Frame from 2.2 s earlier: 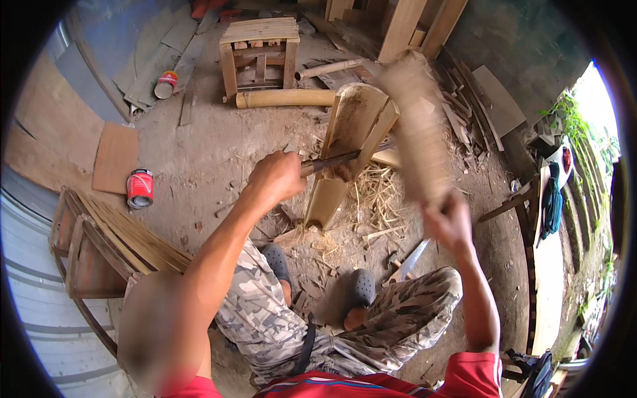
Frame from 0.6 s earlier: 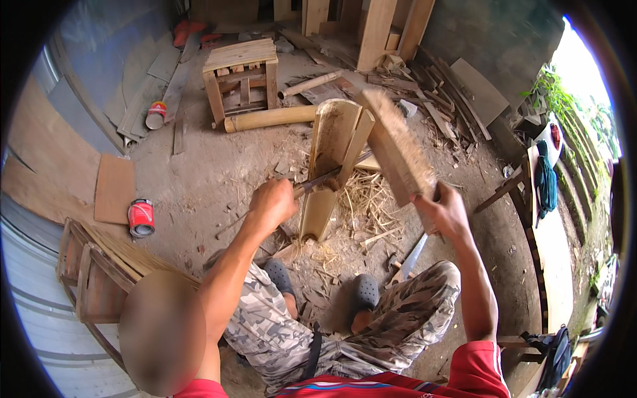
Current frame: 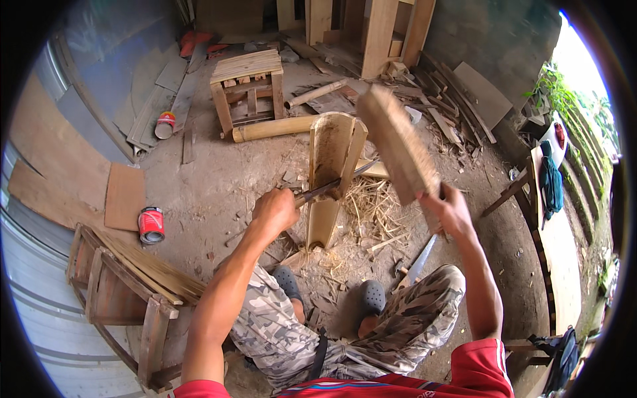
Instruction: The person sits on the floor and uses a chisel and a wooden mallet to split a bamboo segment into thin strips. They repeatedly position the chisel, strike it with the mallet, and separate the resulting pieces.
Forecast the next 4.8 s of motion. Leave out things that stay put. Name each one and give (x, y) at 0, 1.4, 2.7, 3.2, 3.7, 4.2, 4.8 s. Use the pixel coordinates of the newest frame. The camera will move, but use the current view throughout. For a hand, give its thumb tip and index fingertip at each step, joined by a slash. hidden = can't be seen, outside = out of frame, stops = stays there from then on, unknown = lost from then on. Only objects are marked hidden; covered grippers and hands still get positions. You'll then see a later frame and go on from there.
wooden block mallet: (400, 149) (412, 144) (388, 209) (366, 254) (372, 253) stops
long wooden-handled blade (chisel): (323, 189) (319, 204) (335, 205) (318, 218) (324, 218) (337, 224) (335, 222)
half-round bamboo segment: (329, 174) (325, 179) (345, 169) (309, 162) (310, 165) (327, 175) (325, 178)
thin bamboo strip: hidden hidden (363, 166) (327, 160) (328, 164) (339, 169) (333, 175)
left hand: (290, 210)/(285, 207) (289, 226)/(284, 223) (332, 227)/(318, 230) (329, 225)/(322, 239) (331, 228)/(324, 237) (333, 203)/(301, 191) (330, 182)/(310, 152)
right hand: (420, 198)/(429, 185) (407, 206)/(418, 191) (379, 239)/(389, 246) (363, 274)/(370, 286) (352, 244)/(363, 244) (338, 246)/(341, 240) (329, 246)/(336, 259)

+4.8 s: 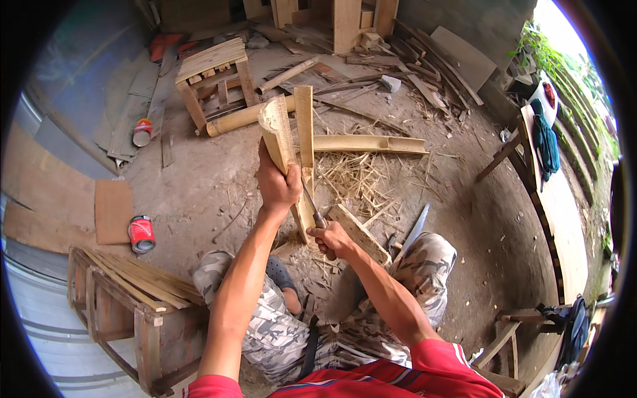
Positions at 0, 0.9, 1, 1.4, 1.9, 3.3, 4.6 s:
long wooden-handled blade (chisel): (313, 204) (347, 220) (352, 224) (341, 208) (349, 191) (331, 152) (315, 172)
half-round bamboo segment: (284, 159) (253, 164) (250, 164) (248, 167) (265, 137) (320, 193) (315, 212)
thin bamboo strip: (306, 154) (364, 157) stops
left hand: (290, 162)/(264, 134) (239, 149)/(231, 145) (235, 151)/(227, 147) (232, 155)/(225, 153) (256, 132)/(253, 147) (321, 193)/(314, 170) (324, 233)/(313, 190)
right hand: (309, 229)/(319, 242) (351, 243)/(370, 254) (358, 256)/(374, 260) (354, 236)/(365, 233) (347, 211)/(362, 214) (333, 242)/(347, 199) (330, 258)/(334, 234)

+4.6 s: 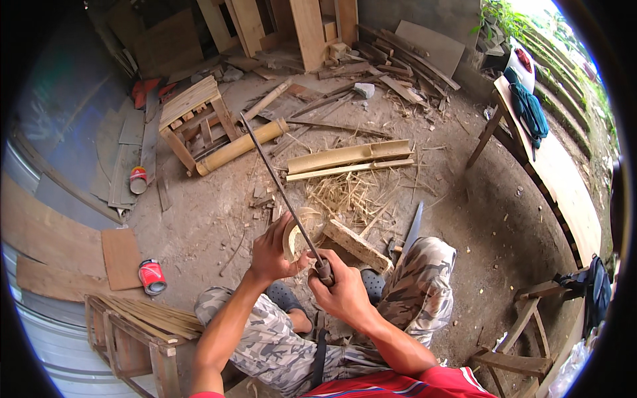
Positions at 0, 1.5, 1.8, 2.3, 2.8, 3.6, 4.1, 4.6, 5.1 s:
long wooden-handled blade (chisel): (286, 199) (289, 198) (285, 197) (285, 196) (297, 191) (322, 224) (302, 198) (291, 191) (286, 184)
half-round bamboo segment: (297, 235) (291, 240) (292, 240) (292, 241) (296, 229) (304, 229) (287, 217) (284, 206) (282, 202)
left hand: (309, 253)/(291, 215) (292, 233)/(289, 219) (292, 239)/(289, 221) (292, 237)/(289, 221) (293, 228)/(290, 211) (382, 159)/(417, 93) (374, 125)/(419, 47) (366, 120)/(410, 43) (308, 125)/(328, 69)
right hand: (313, 276)/(313, 253) (319, 278)/(323, 256) (316, 276)/(320, 254) (315, 279)/(320, 255) (323, 276)/(323, 260) (325, 263)/(326, 254) (324, 253)/(324, 248) (313, 244)/(317, 242) (313, 241)/(319, 240)

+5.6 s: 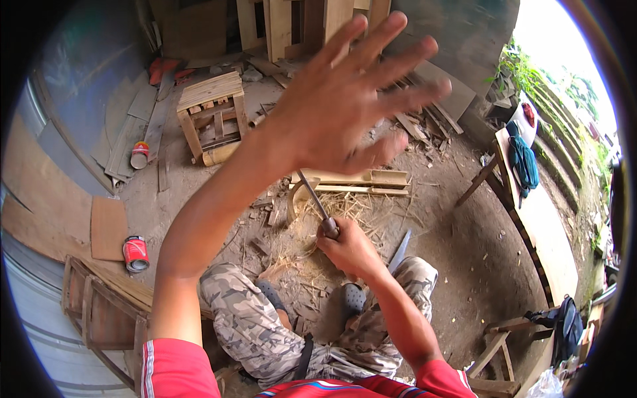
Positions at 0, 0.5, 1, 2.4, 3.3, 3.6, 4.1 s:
wooden block mallet: (342, 255) (342, 255) hidden (367, 141) (357, 98) (356, 73) (376, 87)
long wooden-handled blade (chisel): (305, 183) (299, 179) (295, 144) (270, 126) (294, 150) (297, 139) (283, 142)
half-round bamboo segment: (299, 199) (290, 198) (293, 167) (270, 166) (286, 171) (285, 169) (277, 168)
left hand: (406, 137)/(448, 87) (340, 145)/(359, 109) (281, 196)/(288, 202) (268, 171)/(257, 184) (282, 196)/(268, 201) (280, 192)/(265, 197) (273, 190)/(258, 200)
right hand: (324, 239)/(329, 240) (312, 227)/(317, 226) (296, 182)/(289, 174) (363, 191)/(389, 172) (368, 173)/(392, 145) (379, 135)/(400, 110) (399, 138)/(411, 116)

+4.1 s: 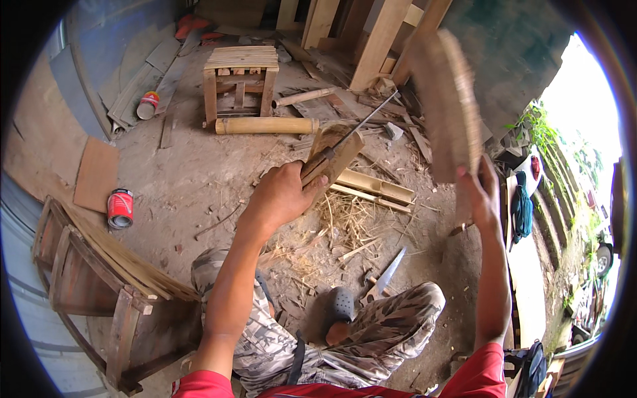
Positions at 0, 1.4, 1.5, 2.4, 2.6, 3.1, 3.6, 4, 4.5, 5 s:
wooden block mallet: (448, 114) (397, 121) (378, 143) (457, 94) (395, 137) (386, 151) (408, 136) (465, 98) (441, 127) (391, 151)
long wooden-handled blade (chisel): (348, 134) (334, 143) (326, 151) (352, 132) (332, 151) (322, 153) (331, 151) (329, 151) (321, 158) (312, 163)
left hand: (325, 180)/(301, 186) (319, 178)/(298, 182) (318, 181)/(298, 184) (316, 178)/(297, 184) (311, 187)/(294, 189) (300, 184)/(283, 185) (304, 176)/(290, 176) (301, 179)/(289, 178) (292, 185)/(282, 184) (282, 189)/(270, 187)
right hand: (460, 169)/(466, 150) (422, 184)/(439, 158) (405, 199)/(425, 181) (452, 139)/(461, 121) (423, 178)/(433, 166) (409, 186)/(420, 170) (426, 181)/(437, 165) (456, 159)/(462, 144) (447, 178)/(452, 164) (408, 192)/(414, 180)

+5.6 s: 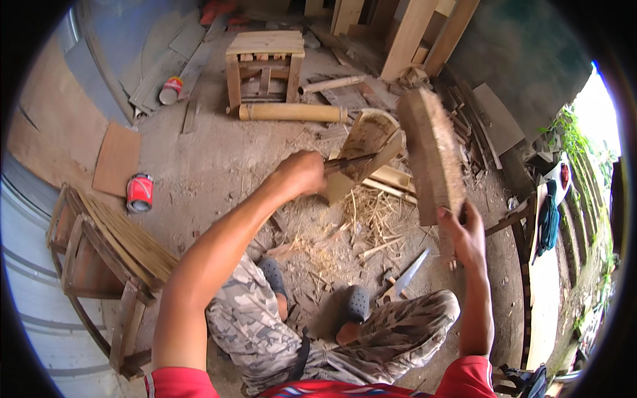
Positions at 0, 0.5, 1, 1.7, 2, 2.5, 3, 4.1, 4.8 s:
wooden block mallet: (433, 161) (415, 173) (447, 175) (404, 182) (472, 130) (423, 176) (417, 172) (391, 174) (375, 175)
long wooden-handled blade (chisel): (350, 160) (349, 162) (361, 171) (346, 168) (351, 166) (358, 162) (351, 163) (326, 172) (319, 172)
half-round bamboo segment: (362, 154) (362, 153) (375, 159) (363, 156) (370, 153) (370, 153) (364, 150) (339, 152) (329, 146)
left hand: (313, 185)/(305, 184) (316, 184)/(307, 180) (322, 188)/(315, 184) (312, 180)/(306, 177) (323, 183)/(315, 179) (325, 178)/(322, 175) (321, 182)/(313, 177) (303, 197)/(299, 195) (303, 192)/(297, 191)
right hand: (443, 212)/(451, 196) (418, 218)/(430, 208) (435, 222)/(451, 207) (416, 212)/(432, 199) (472, 189)/(479, 176) (430, 207)/(433, 202) (419, 208)/(432, 198) (402, 203)/(413, 197) (385, 208)/(399, 201)

